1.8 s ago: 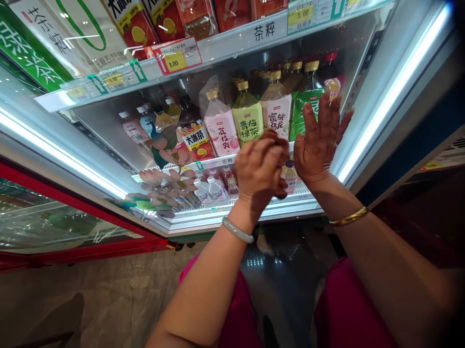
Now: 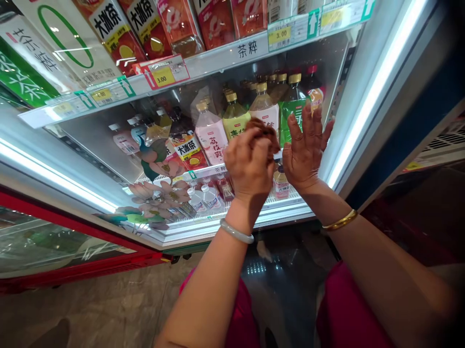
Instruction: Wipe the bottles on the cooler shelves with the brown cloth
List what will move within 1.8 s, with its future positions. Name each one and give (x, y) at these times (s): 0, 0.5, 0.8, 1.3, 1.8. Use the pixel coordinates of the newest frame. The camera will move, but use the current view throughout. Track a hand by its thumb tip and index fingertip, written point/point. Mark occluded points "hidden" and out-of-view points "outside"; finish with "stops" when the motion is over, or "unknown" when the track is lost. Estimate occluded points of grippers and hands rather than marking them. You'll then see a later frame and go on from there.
brown cloth: (262, 135) (271, 143) (250, 138) (278, 147) (279, 148)
left hand: (271, 154)/(271, 144) (280, 163)/(280, 156) (258, 151)/(256, 141) (282, 163)/(283, 154) (283, 161)/(285, 152)

